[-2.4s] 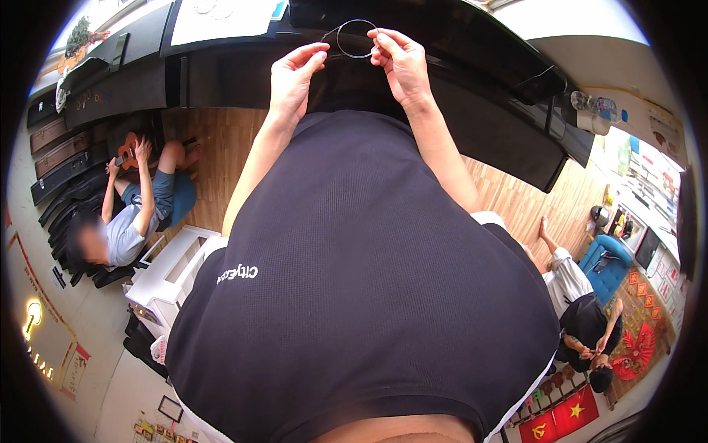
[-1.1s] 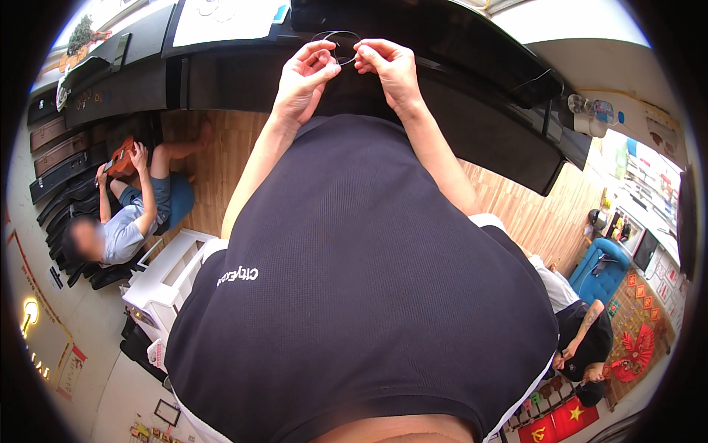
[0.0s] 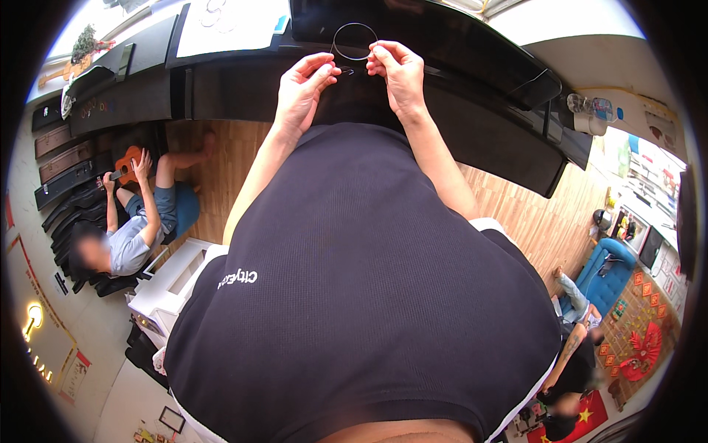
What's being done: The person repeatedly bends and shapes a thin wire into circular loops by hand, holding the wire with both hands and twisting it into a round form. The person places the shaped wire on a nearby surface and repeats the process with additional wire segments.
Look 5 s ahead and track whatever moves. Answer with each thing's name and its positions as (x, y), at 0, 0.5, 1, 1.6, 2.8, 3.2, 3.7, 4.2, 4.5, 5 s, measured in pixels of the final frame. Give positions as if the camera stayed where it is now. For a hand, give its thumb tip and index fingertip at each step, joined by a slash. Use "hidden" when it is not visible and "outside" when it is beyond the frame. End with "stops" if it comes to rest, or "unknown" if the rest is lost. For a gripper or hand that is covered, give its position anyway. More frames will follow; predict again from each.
thin metal wire: (354, 41) (337, 51) (338, 67) (333, 60) (331, 61) (335, 73) (335, 80) (330, 72) (333, 70) (337, 66)
left hand: (331, 69)/(331, 56) (322, 69)/(322, 61) (323, 86)/(325, 76) (333, 78)/(335, 69) (320, 79)/(311, 58) (329, 84)/(326, 65) (334, 90)/(333, 76) stops
right hand: (376, 48)/(371, 46) (358, 57)/(353, 58) (333, 73)/(330, 79) (352, 69)/(348, 70) (342, 77)/(337, 81) (343, 80)/(337, 82) (341, 75)/(334, 76) (344, 74)/(338, 78) (345, 76)/(340, 79) (349, 73)/(344, 76)

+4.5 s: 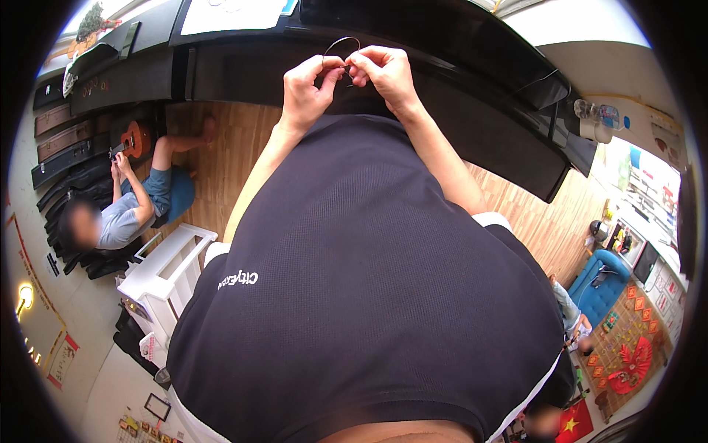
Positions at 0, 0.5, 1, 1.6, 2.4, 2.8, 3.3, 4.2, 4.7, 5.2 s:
thin metal wire: (342, 51) (346, 48) (347, 44) (357, 51) (345, 41) (340, 42) (338, 46) hidden hidden hidden
left hand: (340, 68)/(341, 63) (339, 68)/(341, 63) (339, 61)/(342, 55) (340, 65)/(350, 56) (336, 61)/(337, 57) (328, 59)/(335, 53) (328, 60)/(332, 52) (263, 13)/(266, 13) (273, 94)/(275, 89) (311, 66)/(317, 62)
right hand: (353, 58)/(348, 61) (358, 55)/(353, 59) (353, 61)/(349, 67) (351, 62)/(345, 70) (356, 55)/(350, 59) (353, 59)/(346, 62) (352, 57)/(345, 63) (363, 77)/(357, 80) (461, 102)/(464, 97) (475, 89)/(471, 88)

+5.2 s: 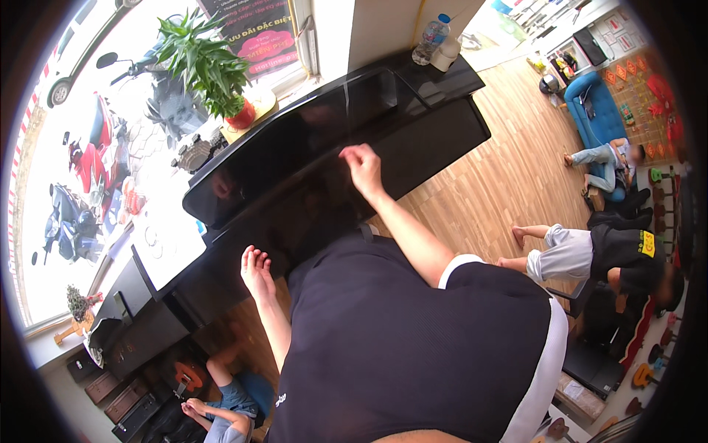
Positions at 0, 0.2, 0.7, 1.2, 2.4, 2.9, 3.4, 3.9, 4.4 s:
thin metal wire: (347, 116) (311, 158) (286, 230) (254, 348) (236, 277) (209, 246) (208, 274) (208, 295) (192, 312)
left hand: (251, 247)/(252, 241) (260, 238)/(260, 229) (267, 279)/(263, 262) (233, 388)/(228, 383) (209, 330)/(210, 331) (228, 315)/(228, 306) (218, 303)/(224, 313) (220, 303)/(220, 304) (214, 333)/(212, 331)
right hand: (352, 153)/(350, 156) (324, 195)/(327, 203) (283, 275)/(294, 275) (270, 315)/(284, 305) (263, 263)/(279, 271) (237, 315)/(238, 322) (194, 318)/(212, 330) (232, 288)/(241, 291) (236, 321)/(252, 320)

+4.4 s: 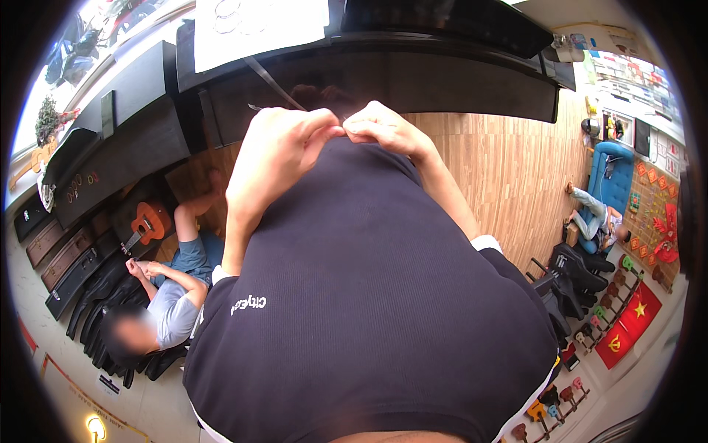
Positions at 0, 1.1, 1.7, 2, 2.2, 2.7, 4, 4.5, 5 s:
thin metal wire: (290, 97) (357, 84) (333, 89) (342, 89) (338, 95) (333, 107) (337, 94) (345, 90) (346, 93)
left hand: (329, 130)/(325, 128) (327, 118)/(328, 117) (314, 96)/(310, 93) (312, 101)/(307, 99) (316, 105)/(312, 103) (327, 113)/(322, 109) (310, 118)/(312, 116) (309, 99)/(312, 92) (299, 87)/(318, 61)
right hand: (352, 131)/(371, 138) (348, 80)/(346, 92) (322, 108)/(332, 120) (335, 103)/(348, 112) (332, 111)/(343, 117) (330, 121)/(339, 129) (362, 86)/(377, 111) (368, 83)/(387, 107) (377, 92)/(384, 111)

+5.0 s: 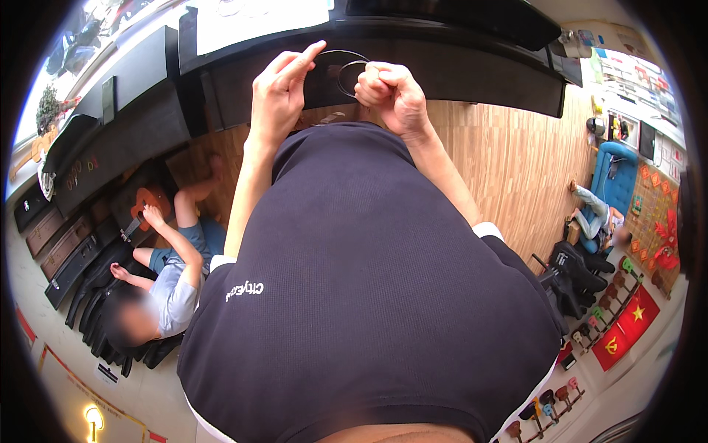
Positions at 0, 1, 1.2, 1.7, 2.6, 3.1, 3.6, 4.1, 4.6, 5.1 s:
thin metal wire: (352, 73) (352, 71) (353, 70) (349, 61) (329, 70) (334, 83) (346, 78) (366, 74) (415, 68) (487, 100)
left hand: (304, 66)/(325, 40) (329, 122)/(334, 116) (331, 116)/(335, 112) (333, 113)/(336, 109) (315, 82)/(318, 78) (313, 72)/(316, 62) (324, 72)/(328, 70) (355, 87)/(358, 92) (405, 80)/(401, 85) (475, 104)/(478, 100)
right hand: (383, 73)/(390, 93) (339, 92)/(331, 96) (341, 93)/(336, 98) (340, 85)/(335, 88) (341, 82)/(349, 97) (343, 82)/(361, 99) (369, 72)/(394, 91) (379, 64)/(394, 83) (430, 64)/(432, 88) (498, 103)/(492, 123)

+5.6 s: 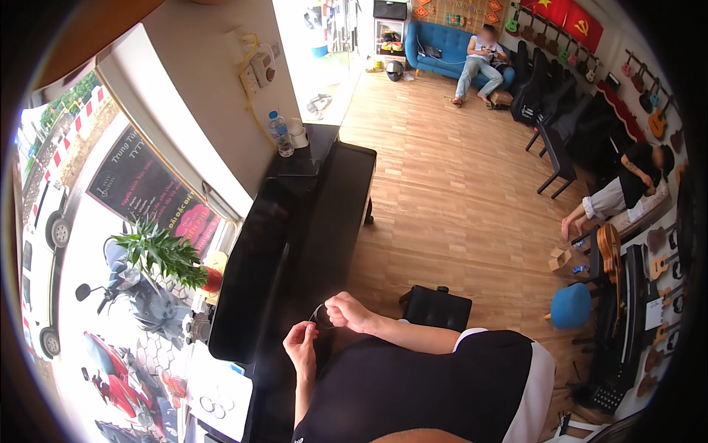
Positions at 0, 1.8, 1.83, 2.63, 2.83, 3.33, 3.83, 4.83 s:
thin metal wire: (321, 315) (338, 331) (344, 332) (366, 328) (365, 320) (376, 280) (391, 241) (321, 277)
left hand: (312, 325)/(313, 324) (330, 334)/(331, 329) (333, 334)/(334, 331) (355, 328)/(358, 324) (355, 326)/(357, 321) (369, 291)/(370, 286) (384, 253)/(385, 250) (334, 280)/(326, 270)
right hand: (326, 302)/(343, 310) (347, 326)/(360, 342) (352, 326)/(364, 342) (375, 322)/(384, 340) (372, 312)/(379, 329) (382, 270)/(392, 286) (400, 232)/(404, 248) (324, 256)/(331, 272)

